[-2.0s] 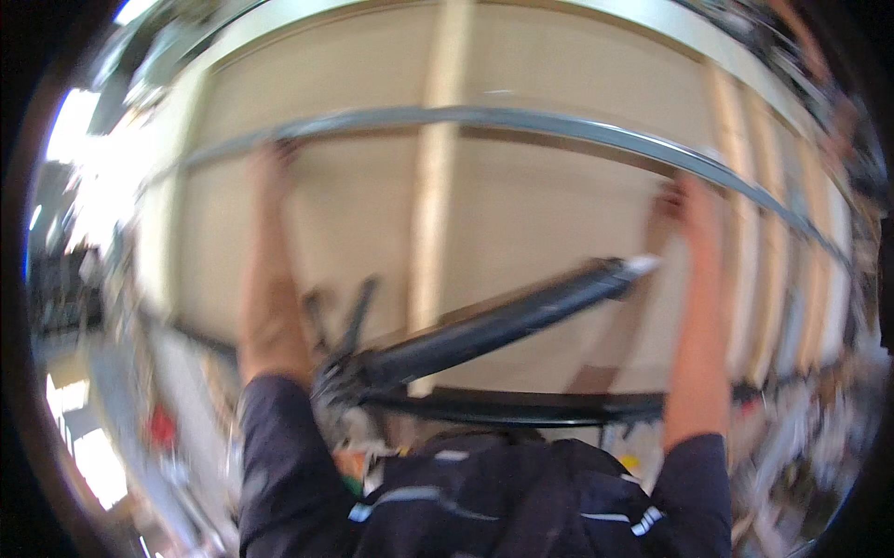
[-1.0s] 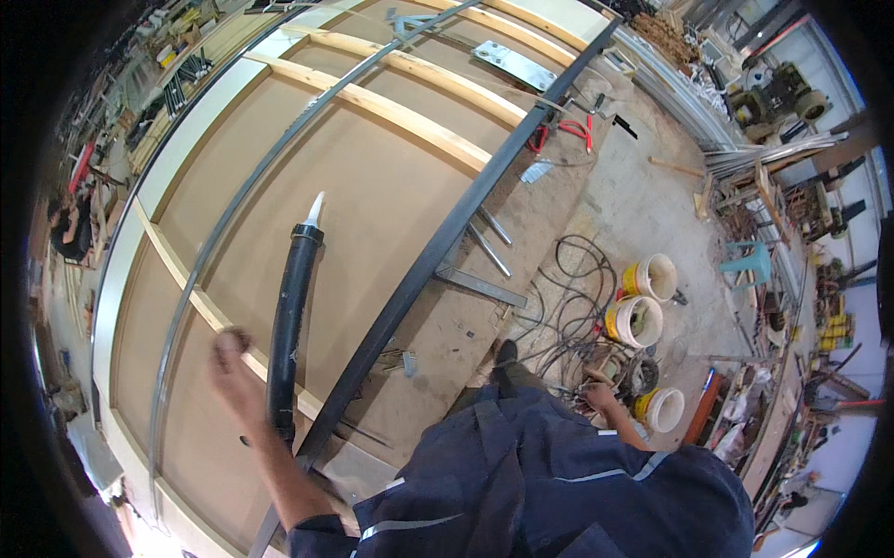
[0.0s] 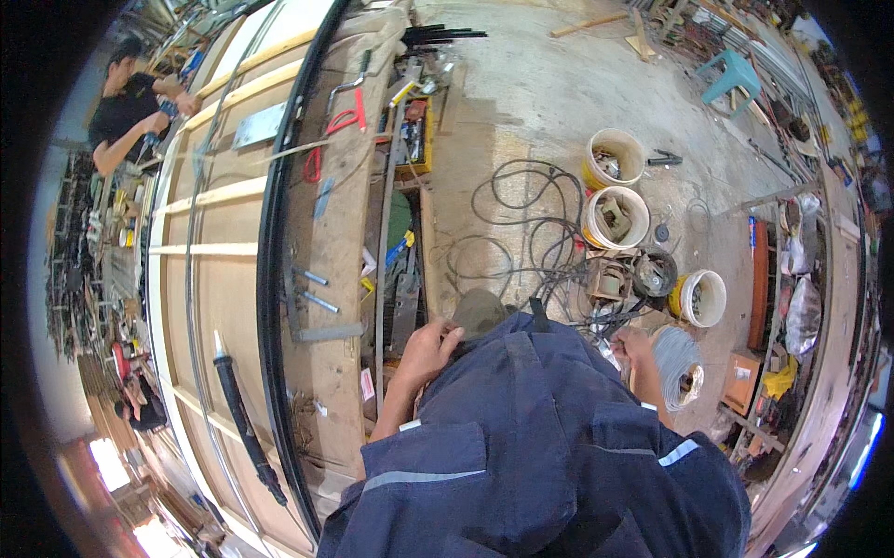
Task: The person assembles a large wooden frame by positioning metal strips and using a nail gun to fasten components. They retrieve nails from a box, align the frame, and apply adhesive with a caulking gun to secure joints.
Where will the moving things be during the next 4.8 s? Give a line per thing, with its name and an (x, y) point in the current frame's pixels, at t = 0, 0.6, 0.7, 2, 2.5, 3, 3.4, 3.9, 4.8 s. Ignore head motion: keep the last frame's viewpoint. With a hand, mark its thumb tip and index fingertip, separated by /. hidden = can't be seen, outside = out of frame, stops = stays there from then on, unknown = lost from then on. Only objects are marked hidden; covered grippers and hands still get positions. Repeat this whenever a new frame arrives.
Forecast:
left hand: (460, 331)/(453, 327) (508, 168)/(500, 170) (507, 140)/(499, 144) (492, 48)/(492, 56) outside/(465, 5) (491, 8)/(503, 16) (505, 46)/(518, 56) (483, 72)/(486, 77) (482, 47)/(489, 57)
right hand: (617, 332)/(616, 338) (627, 277)/(627, 281) (633, 250)/(632, 253) outside outside outside outside outside outside

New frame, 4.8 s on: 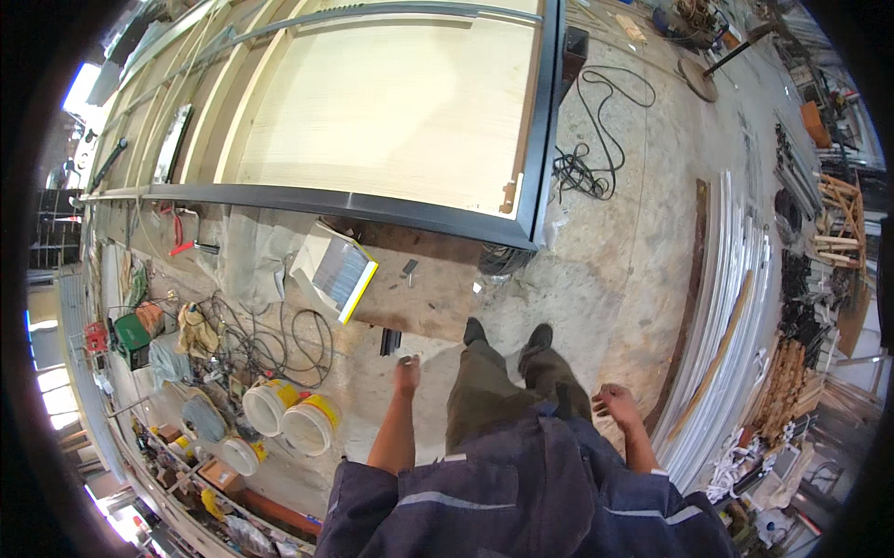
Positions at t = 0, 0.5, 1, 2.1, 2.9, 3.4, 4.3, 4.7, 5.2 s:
left hand: (417, 356)/(408, 357) (481, 381)/(473, 377) (540, 415)/(536, 417) (523, 424)/(517, 413) (568, 554)/(565, 539) outside outside (430, 533)/(414, 513) (430, 538)/(411, 515)
right hand: (601, 393)/(598, 391) (620, 336)/(614, 337) (618, 298)/(615, 299) (587, 331)/(581, 325) (549, 322)/(544, 313) (568, 302)/(561, 292) (542, 320)/(535, 310) (505, 378)/(495, 365) (442, 499)/(420, 506)

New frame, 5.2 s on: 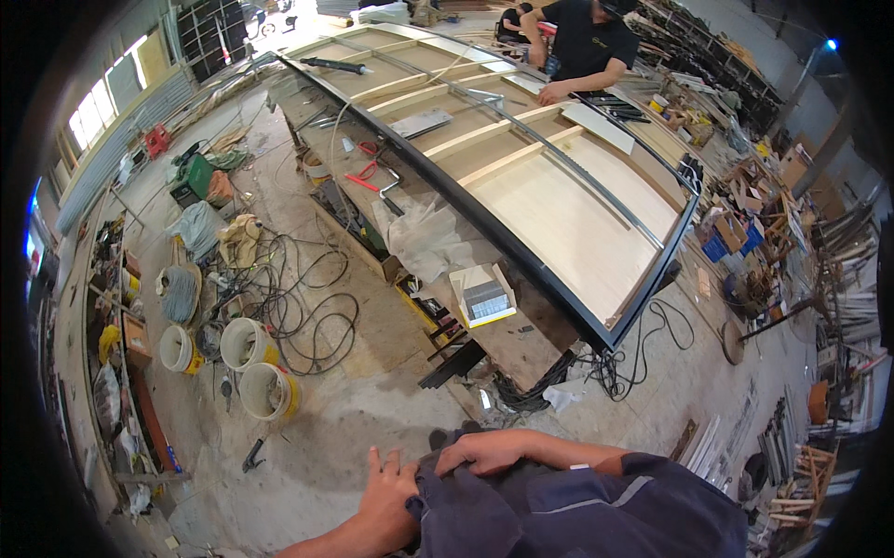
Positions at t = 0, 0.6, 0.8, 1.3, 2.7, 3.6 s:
gold cigarette pack: hidden (427, 550) (343, 435) (381, 349) (307, 244) (297, 193)
left hand: (431, 509)/(426, 481) outside/(402, 524) (321, 445)/(307, 421) (361, 350)/(364, 346) (295, 246)/(291, 225) (293, 193)/(288, 184)
right hand: (469, 477)/(439, 477) (490, 454)/(463, 457) (491, 410)/(469, 403) (400, 354)/(396, 330) (316, 256)/(313, 255) (301, 209)/(305, 203)

